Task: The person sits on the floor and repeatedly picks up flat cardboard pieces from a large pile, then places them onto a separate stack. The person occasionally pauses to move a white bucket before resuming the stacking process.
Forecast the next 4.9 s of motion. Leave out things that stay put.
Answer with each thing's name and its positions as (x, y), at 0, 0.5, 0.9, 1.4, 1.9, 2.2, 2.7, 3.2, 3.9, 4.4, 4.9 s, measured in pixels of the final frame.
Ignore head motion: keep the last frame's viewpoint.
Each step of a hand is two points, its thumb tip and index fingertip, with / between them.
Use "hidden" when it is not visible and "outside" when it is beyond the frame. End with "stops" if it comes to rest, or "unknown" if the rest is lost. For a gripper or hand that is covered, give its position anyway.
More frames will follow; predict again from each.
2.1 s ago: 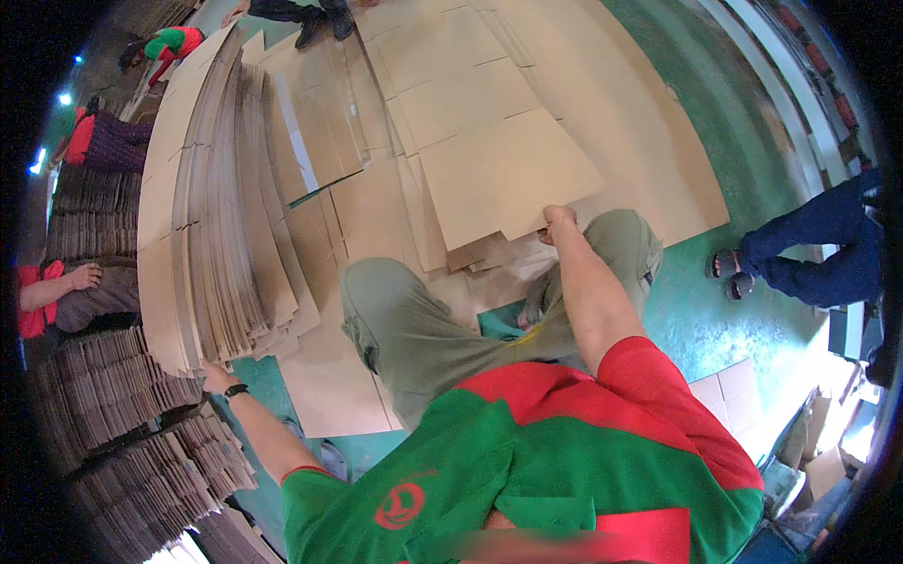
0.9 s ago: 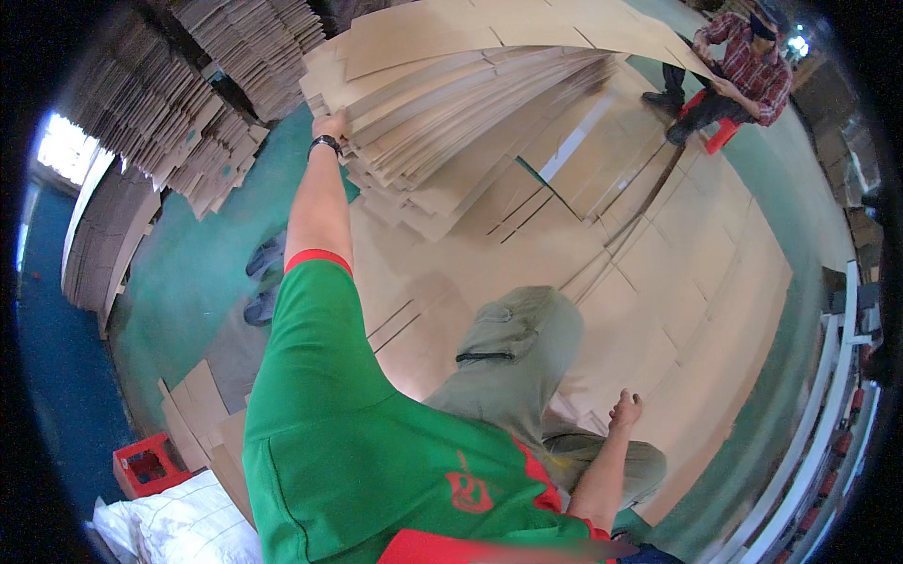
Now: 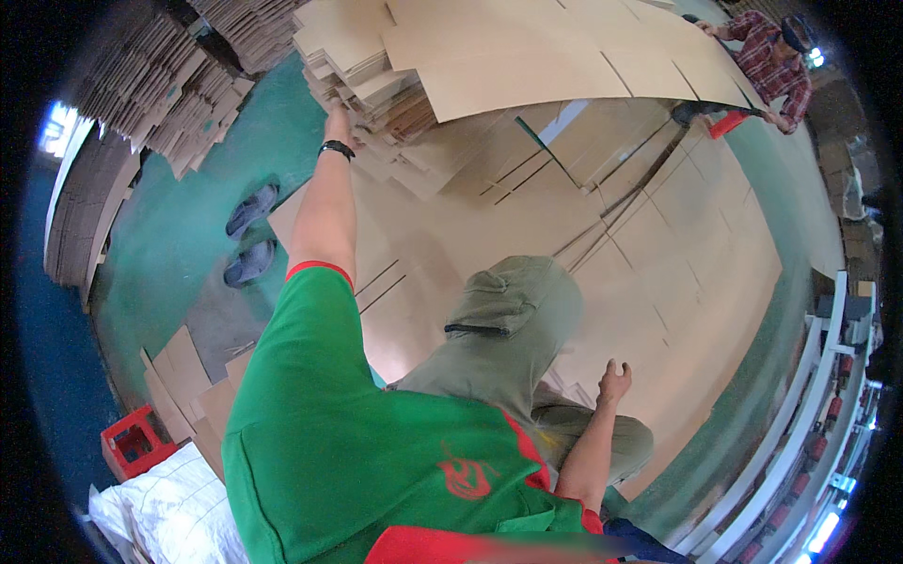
flat die-cut cardboard sheet: (571, 51) (571, 32) (546, 80) (601, 133) (708, 293) (685, 288) (660, 300) (670, 297) (670, 297) (670, 297) hidden
flat die-cut cardboard sheet: hidden hidden hidden outside outside outside outside outside (492, 12) (609, 128) (671, 220)
left hand: (338, 97)/(354, 113) (344, 94)/(362, 89) (354, 104)/(378, 103) (435, 140)/(447, 136) (635, 349)/(639, 352) (609, 372)/(603, 378) (350, 53)/(339, 63) (372, 72)/(355, 70) (436, 101)/(441, 106) (624, 287)/(624, 291) (575, 276)/(571, 282)
right hand: (612, 359)/(625, 361) (595, 343)/(609, 343) (595, 333)/(598, 335) (601, 256)/(583, 247) (689, 393)/(672, 369) (613, 364)/(611, 362) (598, 377)/(597, 381) (595, 357)/(601, 366) (602, 335)/(607, 334) (632, 288)/(616, 270) (668, 347)/(662, 337)

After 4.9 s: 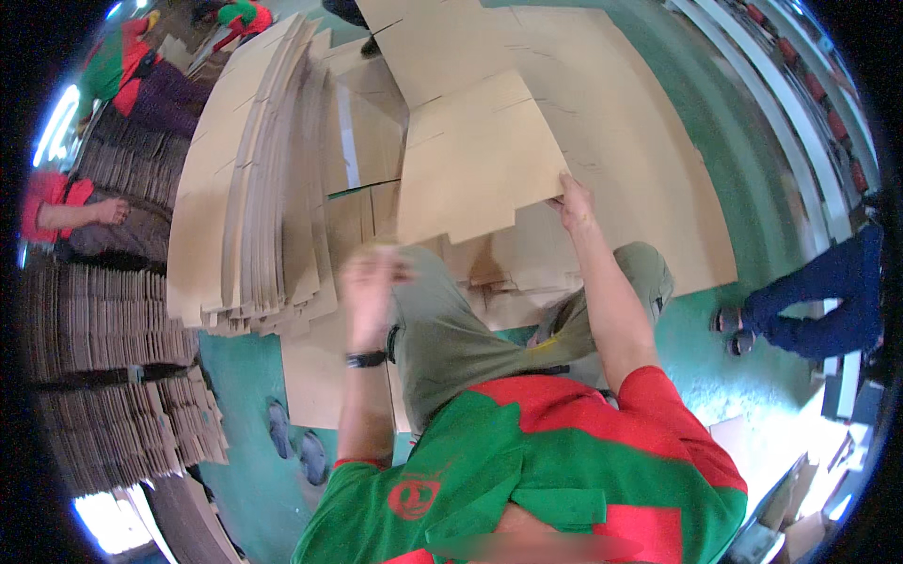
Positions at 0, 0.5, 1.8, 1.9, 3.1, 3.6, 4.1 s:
flat die-cut cardboard sheet: (466, 110) (497, 151) (506, 165) (505, 163) (514, 135) (518, 139) (528, 125)
left hand: (384, 253)/(397, 255) (223, 294)/(209, 301) (289, 196)/(274, 185) (320, 181)/(306, 174) (487, 220)/(462, 221) (493, 212)/(467, 201) (481, 190)/(465, 182)
right hand: (561, 174)/(553, 175) (577, 245)/(593, 252) (566, 225)/(573, 229) (571, 223)/(578, 229) (598, 221)/(618, 233) (601, 232)/(616, 240) (602, 232)/(620, 233)

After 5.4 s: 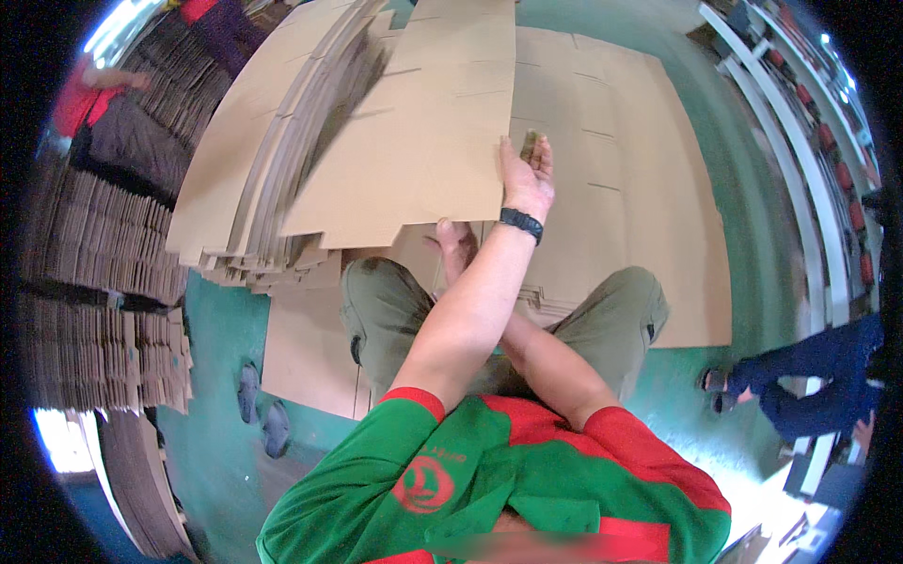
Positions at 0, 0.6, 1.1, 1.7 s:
flat die-cut cardboard sheet: (430, 116) (556, 173) (553, 174) (562, 171)
left hand: (497, 140)/(516, 135) (449, 360)/(450, 332) (417, 384)/(418, 378) (333, 366)/(328, 348)
right hand: (433, 226)/(437, 202) (588, 251)/(587, 255) (560, 265)/(563, 266) (574, 277)/(579, 273)

